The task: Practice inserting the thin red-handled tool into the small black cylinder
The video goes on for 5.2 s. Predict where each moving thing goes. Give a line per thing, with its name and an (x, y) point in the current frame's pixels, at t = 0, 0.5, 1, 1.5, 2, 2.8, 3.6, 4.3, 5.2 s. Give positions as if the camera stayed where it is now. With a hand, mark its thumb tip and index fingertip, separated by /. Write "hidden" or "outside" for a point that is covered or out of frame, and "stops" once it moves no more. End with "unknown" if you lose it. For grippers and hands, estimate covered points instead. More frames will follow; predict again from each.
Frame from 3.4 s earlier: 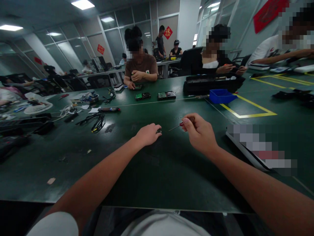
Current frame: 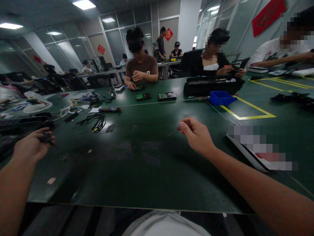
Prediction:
small black cylinder: (46, 138) (117, 124) (162, 133) (158, 132) (160, 132) stops
left hand: (51, 137)/(49, 131) (119, 125)/(123, 117) (164, 134)/(165, 121) (160, 136)/(163, 128) (164, 137)/(165, 128) (165, 138)/(166, 129) (165, 135)/(166, 126) (163, 137)/(165, 127) (165, 138)/(165, 129)
right hand: (180, 123)/(179, 126) (182, 121)/(180, 124) (181, 123)/(180, 124) (180, 124)/(178, 123) (177, 126)/(178, 128) (182, 126)/(177, 126) (187, 117)/(182, 121) (182, 120)/(179, 123) (187, 118)/(183, 121)

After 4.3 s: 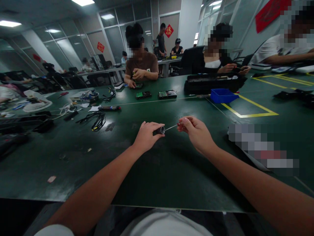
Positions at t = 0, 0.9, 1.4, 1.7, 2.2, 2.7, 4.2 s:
small black cylinder: (160, 130) (160, 131) (160, 131) (160, 132) (160, 131) (156, 126) (132, 123)
small round cylinder insert: (163, 130) (163, 131) (163, 131) (164, 131) (167, 137) (171, 142) hidden
left hand: (163, 135)/(165, 125) (165, 136)/(165, 127) (165, 137)/(165, 127) (165, 137)/(165, 128) (165, 136)/(164, 126) (160, 126)/(161, 124) (135, 115)/(138, 114)

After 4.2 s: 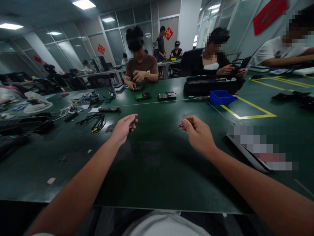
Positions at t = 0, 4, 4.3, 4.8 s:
small black cylinder: hidden (36, 138) (89, 122) (162, 133)
left hand: (135, 116)/(138, 115) (57, 136)/(50, 134) (99, 124)/(95, 120) (166, 139)/(169, 132)

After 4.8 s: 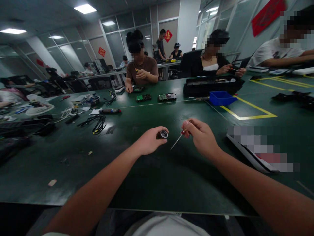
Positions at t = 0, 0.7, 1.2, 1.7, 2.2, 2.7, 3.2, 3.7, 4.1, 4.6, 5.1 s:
thin red-handled screwdriver: (182, 133) (180, 126) (177, 131) (176, 131) (178, 131) (181, 126) (180, 127) (177, 130) stops
right hand: (183, 121)/(182, 129) (183, 121)/(181, 124) (176, 128)/(183, 133) (179, 128)/(176, 130) (182, 125)/(176, 128) (185, 118)/(182, 124) (183, 120)/(180, 124) (178, 127)/(177, 128) (181, 125)/(176, 131) (183, 124)/(176, 126) (181, 125)/(177, 128)

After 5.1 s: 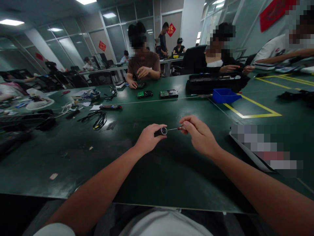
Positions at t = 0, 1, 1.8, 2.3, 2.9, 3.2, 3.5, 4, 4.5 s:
thin red-handled screwdriver: (180, 128) (179, 125) (178, 125) (180, 125) (183, 123) (184, 123) (182, 124) (186, 120) (186, 120)
small black cylinder: (162, 132) (161, 130) (161, 131) (162, 132) (161, 132) (161, 132) (161, 132) (161, 130) (180, 141)
small round cylinder insert: (164, 131) (164, 130) (164, 130) (164, 131) (165, 130) (165, 131) (170, 139) (170, 139) (185, 142)
left hand: (165, 136)/(167, 126) (165, 135)/(167, 125) (165, 136)/(168, 125) (165, 137)/(168, 126) (165, 137)/(167, 126) (164, 137)/(167, 127) (165, 137)/(167, 127) (165, 134)/(166, 125) (187, 147)/(184, 140)
right hand: (183, 121)/(179, 125) (183, 119)/(181, 122) (183, 119)/(180, 122) (185, 119)/(182, 121) (187, 118)/(184, 120) (188, 117)/(185, 120) (186, 119)/(183, 121) (191, 116)/(188, 118) (191, 116)/(188, 117)

